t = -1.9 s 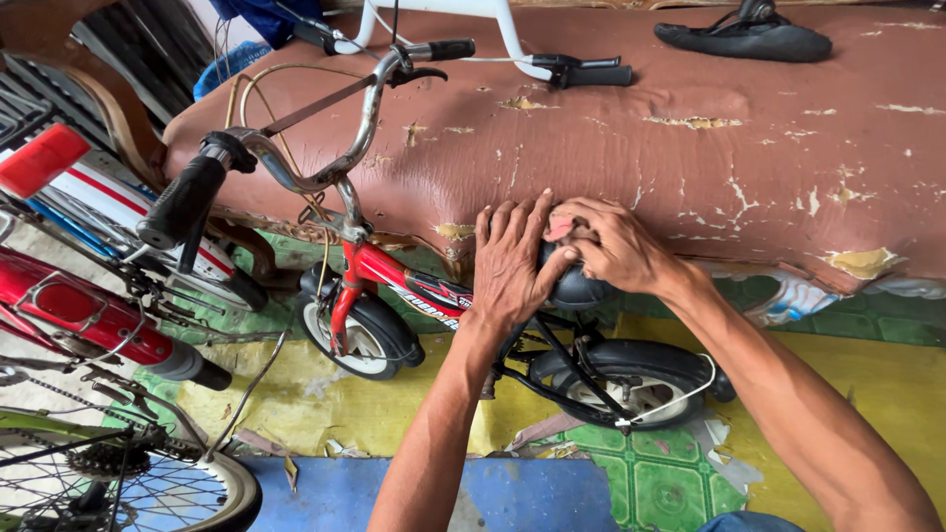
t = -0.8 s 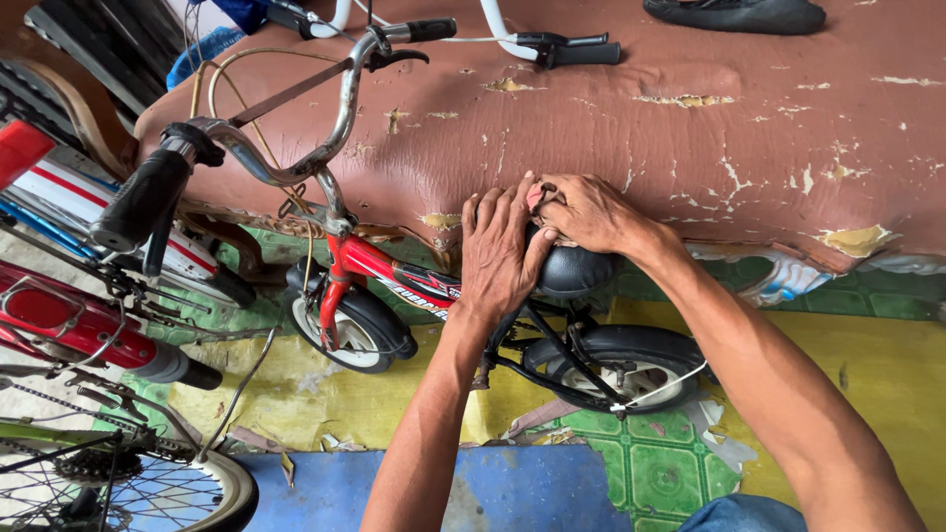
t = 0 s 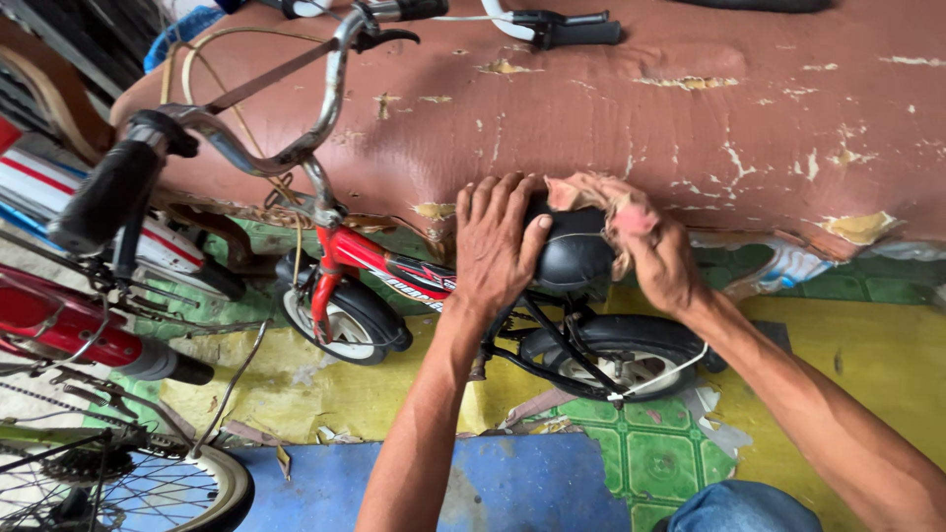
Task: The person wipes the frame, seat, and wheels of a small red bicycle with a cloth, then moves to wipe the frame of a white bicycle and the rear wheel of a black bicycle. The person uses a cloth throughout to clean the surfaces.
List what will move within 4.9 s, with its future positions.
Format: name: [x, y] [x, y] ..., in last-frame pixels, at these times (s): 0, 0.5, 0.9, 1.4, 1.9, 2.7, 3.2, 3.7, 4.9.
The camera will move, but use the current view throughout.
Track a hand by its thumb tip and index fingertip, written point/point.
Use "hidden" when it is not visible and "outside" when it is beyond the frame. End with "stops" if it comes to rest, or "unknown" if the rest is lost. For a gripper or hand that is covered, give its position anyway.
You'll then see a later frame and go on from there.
small dirty pink cloth: [613, 211] [557, 215] [554, 222] [580, 227] outside outside outside outside outside
left hand: [547, 219]/[529, 172] [546, 207]/[531, 185] [544, 222]/[527, 189] [544, 235]/[517, 199] [711, 288]/[641, 260] outside outside outside outside
right hand: [624, 221]/[607, 190] [558, 236]/[545, 181] [561, 243]/[549, 194] [594, 216]/[586, 199] outside outside outside outside outside

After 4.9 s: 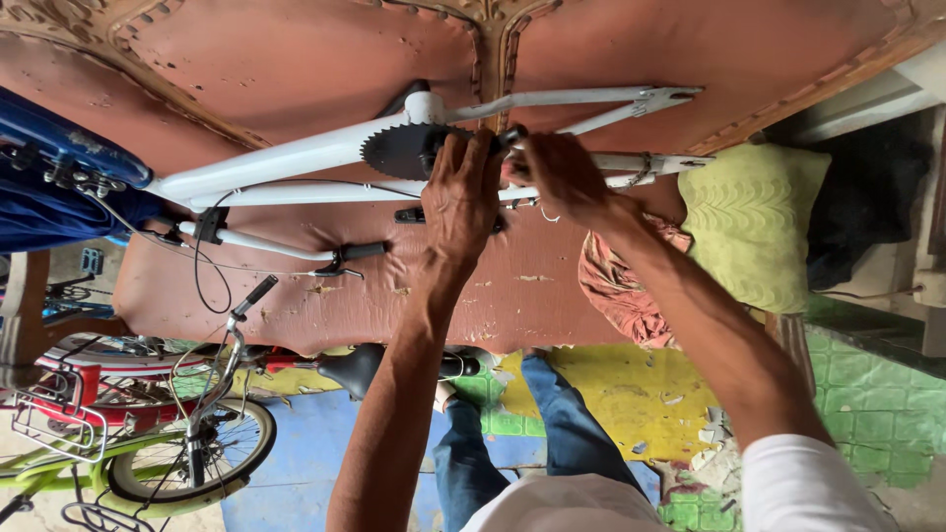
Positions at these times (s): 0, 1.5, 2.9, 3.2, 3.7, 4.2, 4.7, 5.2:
small dirty pink cloth: [517, 167] [614, 135] [539, 174] [513, 176] [609, 188] [502, 93] [610, 102] [489, 116]
left hand: [498, 153]/[490, 135] [491, 215]/[482, 194] [490, 153]/[482, 141] [493, 154]/[483, 136] [491, 149]/[485, 138] [495, 155]/[485, 131] [497, 154]/[493, 140] [497, 157]/[489, 139]
right hand: [525, 164]/[521, 140] [642, 125]/[608, 128] [544, 172]/[535, 173] [533, 175]/[527, 137] [627, 175]/[612, 145] [507, 110]/[490, 94] [597, 92]/[582, 109] [487, 134]/[475, 119]

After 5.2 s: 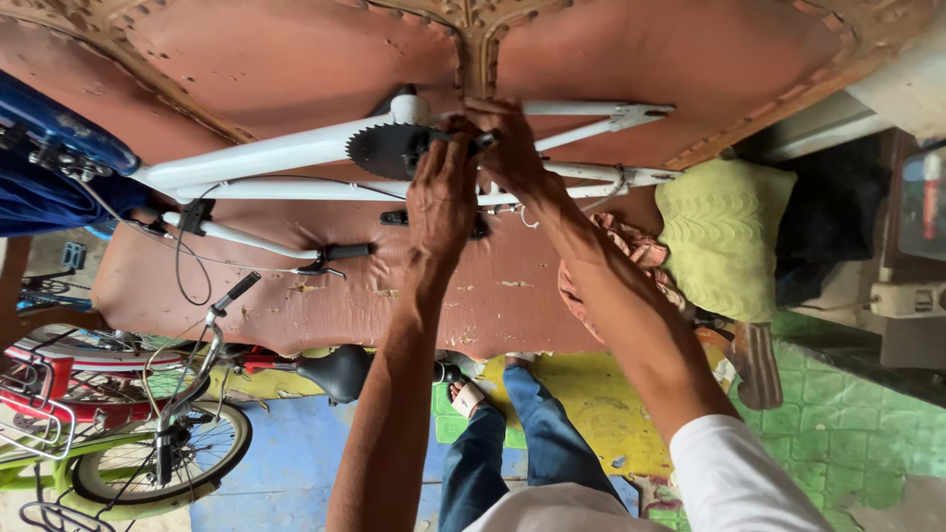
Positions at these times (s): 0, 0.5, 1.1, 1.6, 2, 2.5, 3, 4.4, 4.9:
small dirty pink cloth: [470, 120] [563, 187] [639, 193] [483, 160] [526, 182] [459, 235] [282, 99] [278, 148] [256, 203]
left hand: [474, 156]/[467, 139] [474, 150]/[468, 140] [473, 150]/[469, 138] [451, 220]/[436, 193] [444, 291]/[431, 276] [439, 308]/[430, 294] [367, 329]/[364, 313] [318, 393]/[315, 380] [327, 417]/[324, 405]
right hand: [467, 136]/[456, 122] [579, 183]/[561, 177] [654, 192]/[649, 191] [491, 155]/[482, 145] [536, 182]/[517, 170] [457, 231]/[447, 226] [312, 145]/[274, 105] [298, 165]/[263, 153] [283, 207]/[233, 180]

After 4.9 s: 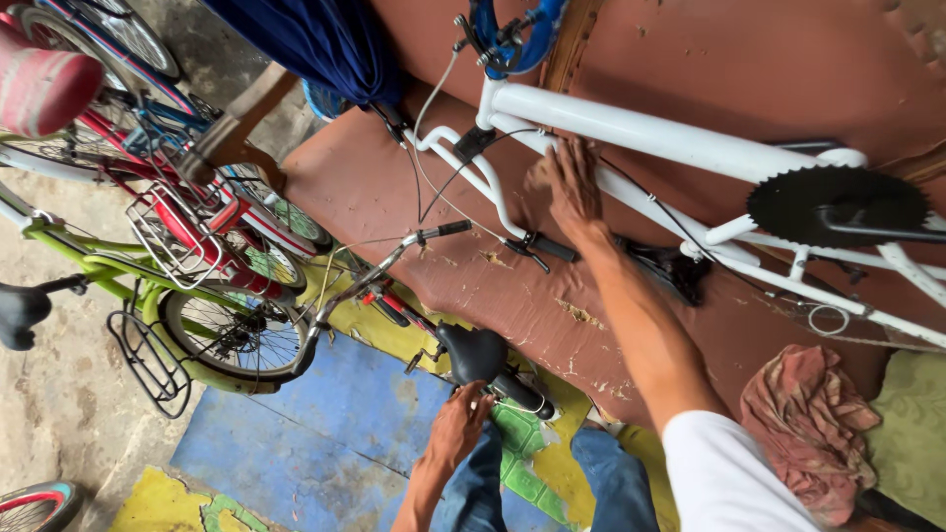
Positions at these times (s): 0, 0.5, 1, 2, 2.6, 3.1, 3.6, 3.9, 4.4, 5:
small dirty pink cloth: [550, 168] [639, 213] [680, 230] [562, 356] [533, 426] [552, 422] outside outside outside outside
left hand: [488, 400]/[482, 385] [508, 407]/[501, 389] [521, 416]/[515, 395] [563, 370]/[551, 346] [496, 453]/[485, 440] unknown
right hand: [569, 185]/[550, 138] [643, 224]/[631, 187] [695, 258]/[686, 216] [571, 351]/[570, 335] [529, 414]/[520, 395] [524, 420]/[513, 408] outside outside outside outside

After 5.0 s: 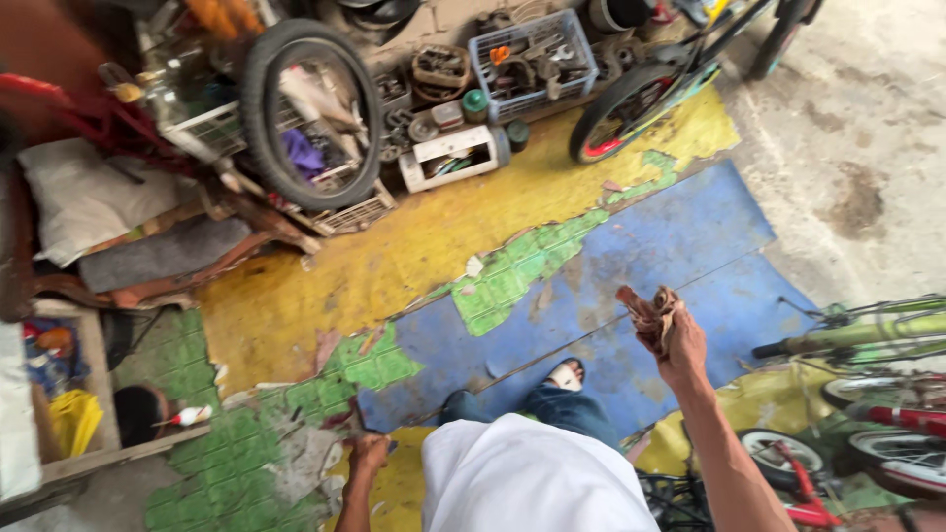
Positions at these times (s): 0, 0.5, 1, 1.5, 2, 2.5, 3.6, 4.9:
small dirty pink cloth: [652, 316] [729, 282] [761, 214] [794, 138] [801, 107] [746, 88] [684, 47] [677, 86]
left hand: [397, 424]/[392, 432] [490, 376]/[480, 379] [540, 295]/[528, 305] [618, 159]/[606, 164] [666, 177]/[655, 181] [711, 100]/[695, 95] [659, 41]/[648, 33] [640, 54]/[635, 55]
right hand: [678, 307]/[663, 299] [742, 276]/[738, 275] [780, 195]/[769, 196] [805, 131]/[799, 130] [807, 95]/[799, 100] [751, 87]/[753, 85] [687, 62]/[689, 49] [676, 98]/[673, 87]

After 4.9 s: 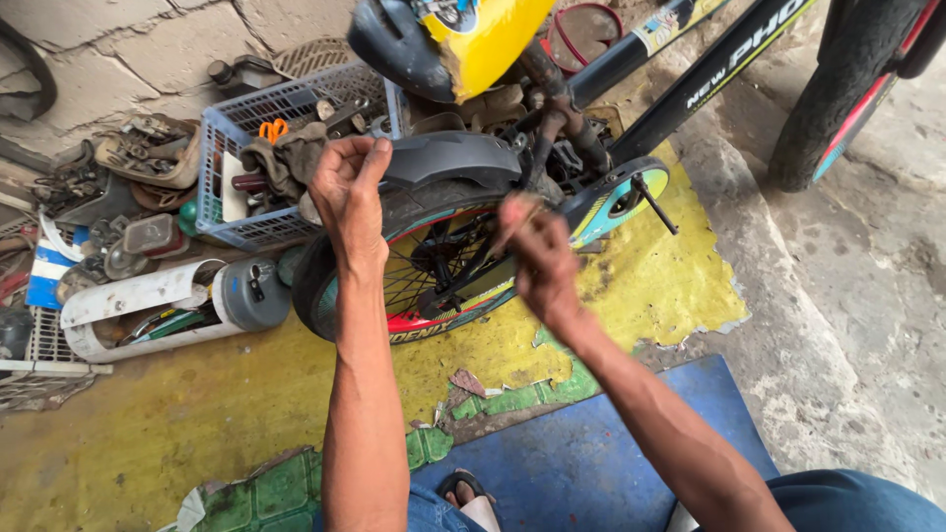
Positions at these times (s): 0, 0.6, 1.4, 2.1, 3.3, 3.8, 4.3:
small dirty pink cloth: [516, 219] [486, 240] [567, 205] [592, 199] [622, 234] [670, 204] [607, 235]
right hand: [524, 245]/[497, 223] [495, 259]/[473, 243] [567, 230]/[562, 206] [585, 218]/[578, 197] [633, 226]/[628, 212] [639, 217]/[640, 203] [605, 235]/[605, 223]

